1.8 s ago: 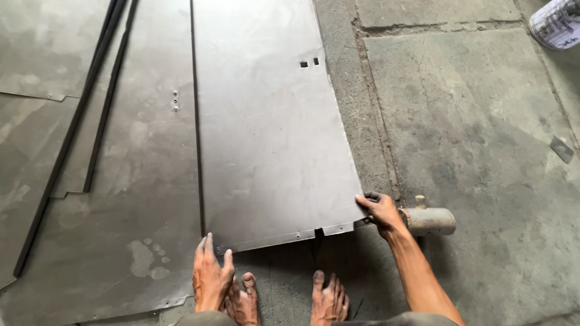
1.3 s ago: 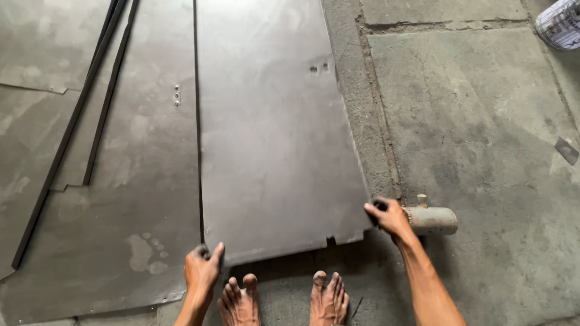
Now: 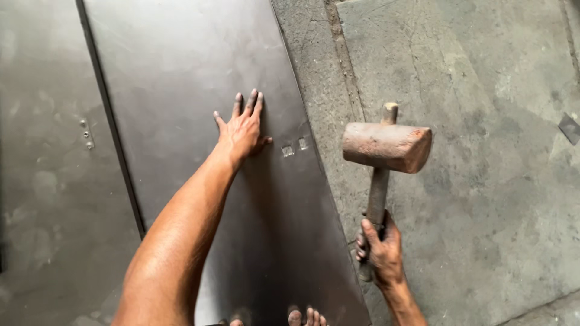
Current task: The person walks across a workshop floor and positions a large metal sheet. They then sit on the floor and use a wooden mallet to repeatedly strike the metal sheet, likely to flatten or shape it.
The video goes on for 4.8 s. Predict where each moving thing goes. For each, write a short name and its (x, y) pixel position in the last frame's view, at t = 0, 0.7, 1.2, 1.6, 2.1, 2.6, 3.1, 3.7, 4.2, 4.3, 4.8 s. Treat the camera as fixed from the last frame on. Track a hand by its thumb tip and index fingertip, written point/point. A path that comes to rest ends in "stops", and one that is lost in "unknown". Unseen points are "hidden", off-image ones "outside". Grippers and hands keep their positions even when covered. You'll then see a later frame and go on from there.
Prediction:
wooden mallet: (383, 163) (373, 121) (386, 102) (392, 75) (317, 47) outside outside outside outside outside outside
left hand: (270, 145)/(261, 96) (264, 128)/(259, 81) (256, 24)/outside (256, 25)/outside (258, 27)/outside (256, 25)/outside (256, 23)/outside (255, 20)/outside (253, 21)/outside (254, 22)/outside (256, 22)/outside
right hand: (367, 222)/(367, 216) (350, 186)/(353, 182) (349, 147)/(351, 151) (338, 127)/(333, 144) (318, 104)/(317, 121) (331, 54)/(325, 80) (312, 48)/(307, 73) (304, 25)/(303, 51) outside/(306, 21) outside/(298, 11) outside

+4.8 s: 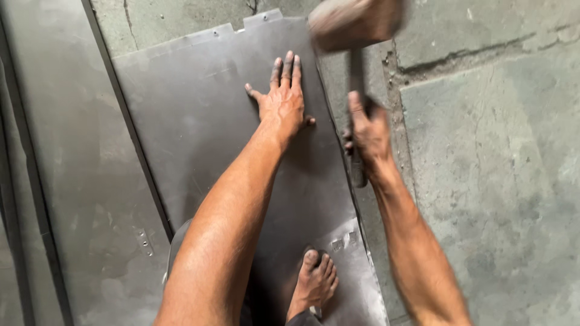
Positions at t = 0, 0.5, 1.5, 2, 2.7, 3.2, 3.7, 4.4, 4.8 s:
wooden mallet: (356, 38) (353, 13) (375, 120) (436, 165) (443, 233) (381, 241) (423, 288) (413, 215) (436, 236)
left hand: (315, 122)/(297, 56) (313, 123)/(296, 57) (313, 123)/(294, 58) (315, 155)/(302, 99) (320, 184)/(307, 127) (324, 202)/(314, 146) stops
right hand: (357, 93)/(347, 108) (341, 66)/(350, 72) (362, 164)/(362, 166) (394, 211)/(387, 216) (400, 268)/(391, 267) (383, 287)/(383, 292) (386, 310)/(384, 315) (389, 265)/(392, 262) (397, 279)/(399, 272)

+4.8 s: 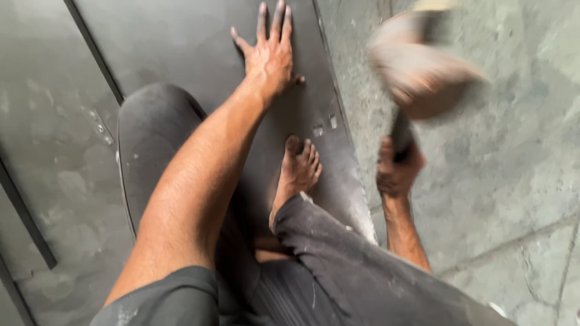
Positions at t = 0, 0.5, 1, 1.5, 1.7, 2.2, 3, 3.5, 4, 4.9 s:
wooden mallet: (419, 83) (419, 130) (389, 106) (469, 182) (390, 138) (436, 187) (406, 173) (359, 78) (428, 30) outside
right hand: (379, 136)/(381, 138) (378, 149)/(378, 155) (373, 159)/(376, 169) (397, 189)/(397, 190) (373, 185)/(378, 190) (389, 202)/(388, 211) (382, 210)/(386, 209) (359, 130)/(370, 131) (375, 95)/(374, 108) (350, 28)/(353, 32)

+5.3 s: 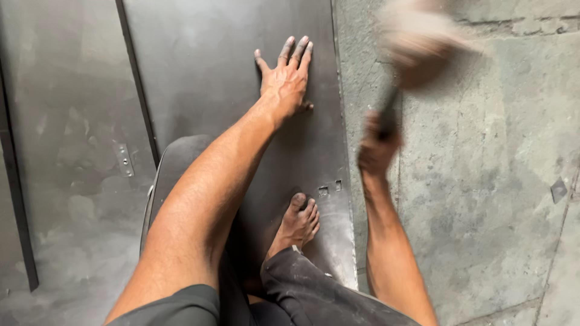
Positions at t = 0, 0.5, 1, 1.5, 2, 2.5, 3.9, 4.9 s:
wooden mallet: (417, 56) (389, 59) (455, 99) (371, 102) (443, 136) (375, 140) (521, 35) outside
left hand: (311, 108)/(309, 45) (309, 106)/(308, 42) (310, 108)/(309, 45) (311, 106)/(308, 41) (309, 111)/(307, 45) (311, 108)/(309, 41) (312, 47)/outside (311, 45)/outside
right hand: (372, 109)/(373, 114) (370, 121)/(371, 128) (381, 145)/(380, 148) (361, 156)/(362, 162) (382, 178)/(377, 182) (360, 184)/(362, 197) (395, 84)/(392, 84) (388, 18)/(381, 35)

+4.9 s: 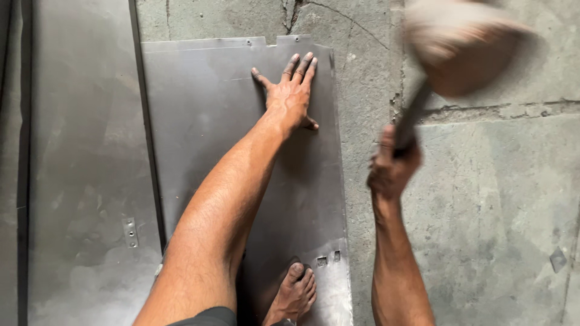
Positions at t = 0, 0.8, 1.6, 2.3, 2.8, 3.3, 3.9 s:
wooden mallet: (453, 56) (393, 31) (377, 73) (364, 173) (368, 262) (390, 248) (391, 243)
left hand: (315, 133)/(313, 61) (317, 133)/(315, 64) (317, 131)/(314, 59) (290, 153)/(286, 102) (256, 196)/(248, 164) (251, 209)/(243, 181) (246, 218)/(241, 197)
right hand: (384, 131)/(379, 137) (365, 98)/(371, 105) (355, 130)/(361, 141) (348, 220)/(356, 224) (353, 304)/(359, 302) (382, 276)/(402, 267) (382, 282)/(405, 272)

